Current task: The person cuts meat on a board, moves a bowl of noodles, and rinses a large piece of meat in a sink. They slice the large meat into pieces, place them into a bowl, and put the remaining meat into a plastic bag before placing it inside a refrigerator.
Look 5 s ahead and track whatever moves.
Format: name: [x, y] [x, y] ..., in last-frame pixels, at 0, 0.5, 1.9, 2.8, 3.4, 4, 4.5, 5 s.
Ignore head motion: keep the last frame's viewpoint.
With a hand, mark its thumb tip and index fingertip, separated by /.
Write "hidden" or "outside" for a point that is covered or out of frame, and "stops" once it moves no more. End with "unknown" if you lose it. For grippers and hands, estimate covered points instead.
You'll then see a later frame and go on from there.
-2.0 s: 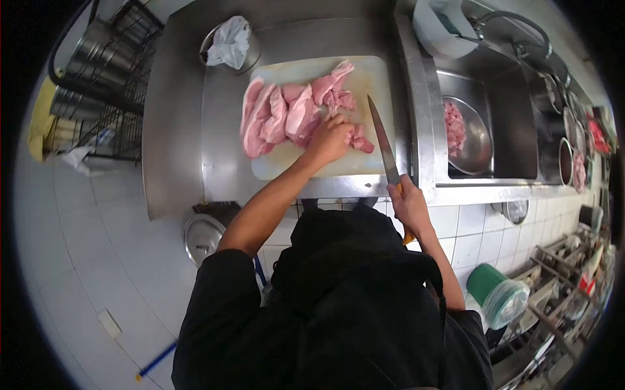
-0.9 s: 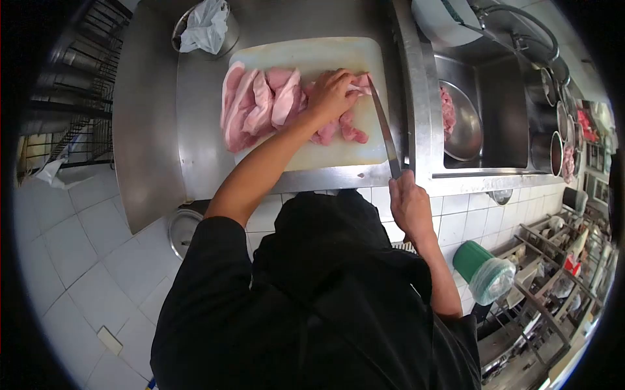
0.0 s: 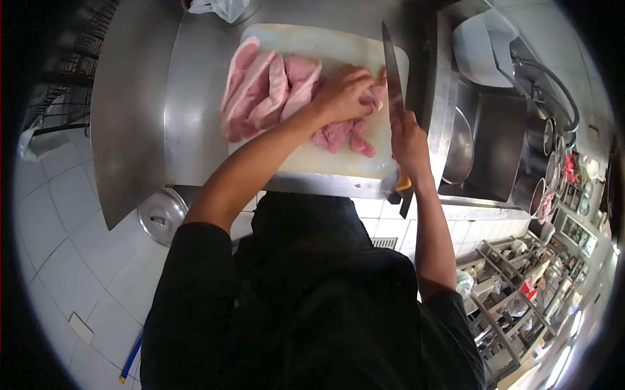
long knife with yellow handle: [395, 100] [390, 158] [372, 76] [389, 155] [358, 76] [378, 140] [378, 131] [391, 168]
left hand: [371, 100]/[374, 84] [368, 99]/[366, 93] [353, 100]/[356, 76] [353, 98]/[350, 83] [350, 92]/[353, 80] [350, 91]/[349, 76] [347, 97]/[348, 83] [347, 94]/[345, 82]
right hand: [396, 119]/[401, 123] [391, 183]/[397, 184] [375, 91]/[378, 87] [394, 179]/[399, 180] [362, 95]/[369, 87] [384, 162]/[390, 158] [380, 147]/[387, 144] [395, 189]/[402, 188]

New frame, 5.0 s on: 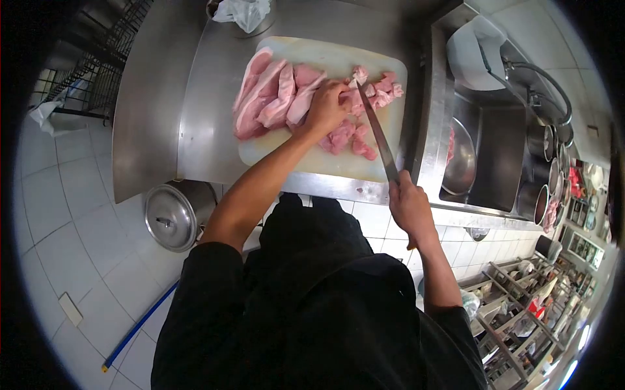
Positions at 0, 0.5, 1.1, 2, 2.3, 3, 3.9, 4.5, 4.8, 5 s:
long knife with yellow handle: [389, 164] [366, 123] [361, 87] [404, 156] [408, 172] [408, 184] [382, 171] [386, 179] [398, 183] [392, 192]
bunch of lean pork pieces: [348, 139] [348, 139] [348, 139] [348, 139] [348, 139] [369, 133] [365, 131] [367, 136] [360, 132] [361, 135]
left hand: [348, 98]/[346, 88] [351, 99]/[347, 90] [341, 102]/[344, 96] [356, 88]/[345, 84] [360, 96]/[346, 91] [370, 141]/[383, 124] [362, 136]/[363, 132] [361, 138]/[364, 131] [364, 129]/[363, 114] [357, 129]/[360, 117]
right hand: [393, 184]/[400, 184] [374, 144]/[379, 143] [370, 106]/[373, 101] [404, 174]/[408, 179] [409, 190]/[412, 193] [408, 203]/[411, 208] [384, 188]/[390, 189] [390, 195]/[394, 197] [399, 202]/[403, 203] [393, 210]/[399, 210]

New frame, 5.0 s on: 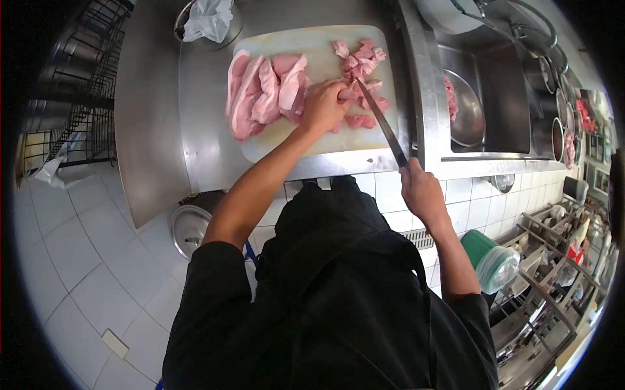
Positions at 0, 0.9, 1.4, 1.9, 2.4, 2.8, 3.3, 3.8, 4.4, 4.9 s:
long knife with yellow handle: [398, 153] [399, 157] [397, 161] [399, 167] [387, 157] [379, 158] [371, 152] [390, 173] [374, 151] [391, 157]
bunch of lean pork pieces: [353, 104] [354, 105] [349, 105] [356, 106] [350, 102] [351, 106] [351, 104] [348, 100] [358, 101] [370, 86]
left hand: [348, 100]/[347, 88] [348, 104]/[348, 101] [341, 91]/[336, 82] [357, 100]/[349, 94] [343, 94]/[343, 79] [345, 97]/[344, 90] [342, 96]/[341, 93] [336, 88]/[333, 83] [364, 119]/[359, 81] [372, 102]/[372, 71]
right hand: [405, 171]/[410, 170] [406, 169]/[411, 170] [406, 177]/[412, 175] [407, 185]/[412, 186] [391, 174]/[397, 178] [384, 175]/[390, 178] [375, 169]/[381, 171] [396, 190]/[401, 191] [371, 173]/[379, 170] [391, 178]/[397, 170]

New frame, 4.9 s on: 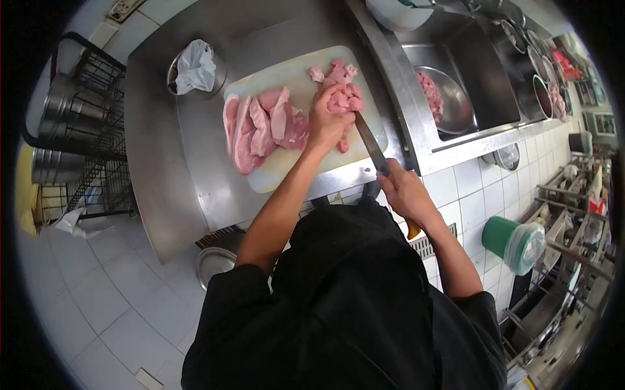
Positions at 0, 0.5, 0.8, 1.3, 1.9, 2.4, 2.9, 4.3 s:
long knife with yellow handle: [378, 159] [494, 136] [500, 142] [452, 116] [357, 113] [388, 103] [485, 107] [490, 121]
fatty raw pork strip: [336, 75] [336, 75] [336, 75] [336, 75] [333, 76] [360, 50] [462, 90] hidden
bunch of lean pork pieces: [345, 100] [463, 50] [465, 113] hidden hidden hidden hidden hidden
left hand: [350, 115]/[343, 87] [465, 72]/[460, 44] [475, 104]/[464, 84] [347, 138]/[338, 121] [347, 65]/[336, 60] [372, 44]/[356, 32] [460, 60]/[452, 54] [354, 93]/[350, 90]
right hand: [383, 178]/[387, 169] [495, 153]/[498, 151] [504, 149]/[505, 157] [457, 135]/[456, 136] [359, 130]/[363, 125] [390, 122]/[392, 123] [485, 114]/[485, 114] [490, 136]/[489, 137]

